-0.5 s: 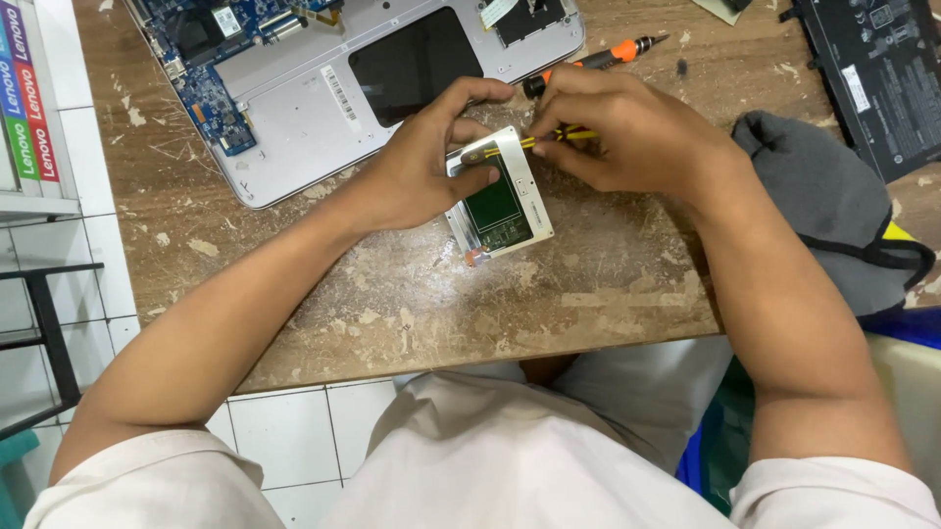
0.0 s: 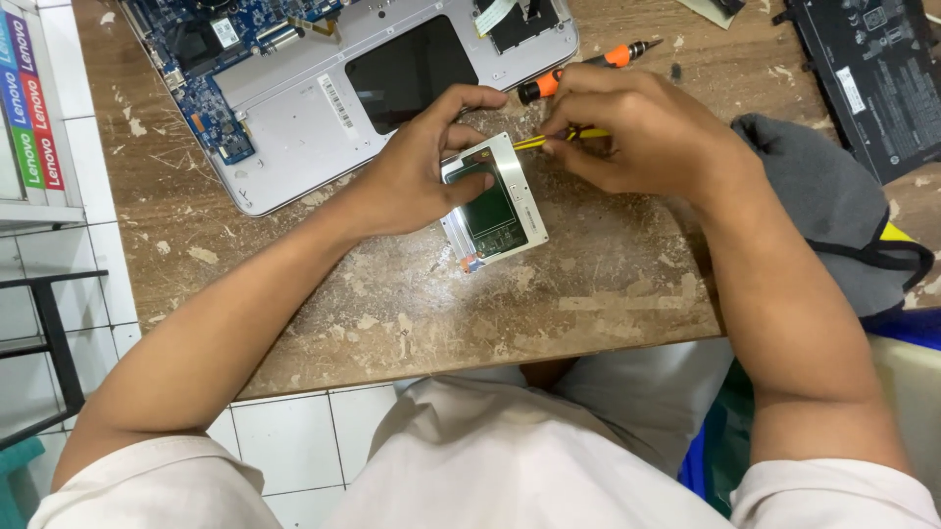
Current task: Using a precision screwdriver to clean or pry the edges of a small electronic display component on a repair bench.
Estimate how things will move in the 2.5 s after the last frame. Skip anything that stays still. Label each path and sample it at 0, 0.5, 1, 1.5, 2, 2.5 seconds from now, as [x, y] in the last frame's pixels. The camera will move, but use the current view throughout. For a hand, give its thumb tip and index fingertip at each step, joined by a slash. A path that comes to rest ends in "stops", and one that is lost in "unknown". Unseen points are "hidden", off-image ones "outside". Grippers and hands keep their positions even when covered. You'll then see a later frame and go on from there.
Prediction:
small green circuit module with silver metal frame: [493, 201] [493, 196] [495, 190] [493, 188] [494, 184] [493, 176]
thin yellow precision tool: [556, 138] [563, 134] [575, 149] [587, 163] [586, 152] [585, 143]
left hand: [494, 186]/[506, 103] [494, 182]/[509, 111] [491, 174]/[507, 105] [488, 168]/[513, 109] [489, 165]/[509, 116] [484, 160]/[502, 110]
right hand: [550, 144]/[548, 134] [559, 143]/[566, 141] [570, 156]/[575, 153] [580, 168]/[588, 164] [576, 159]/[584, 156] [578, 158]/[584, 152]

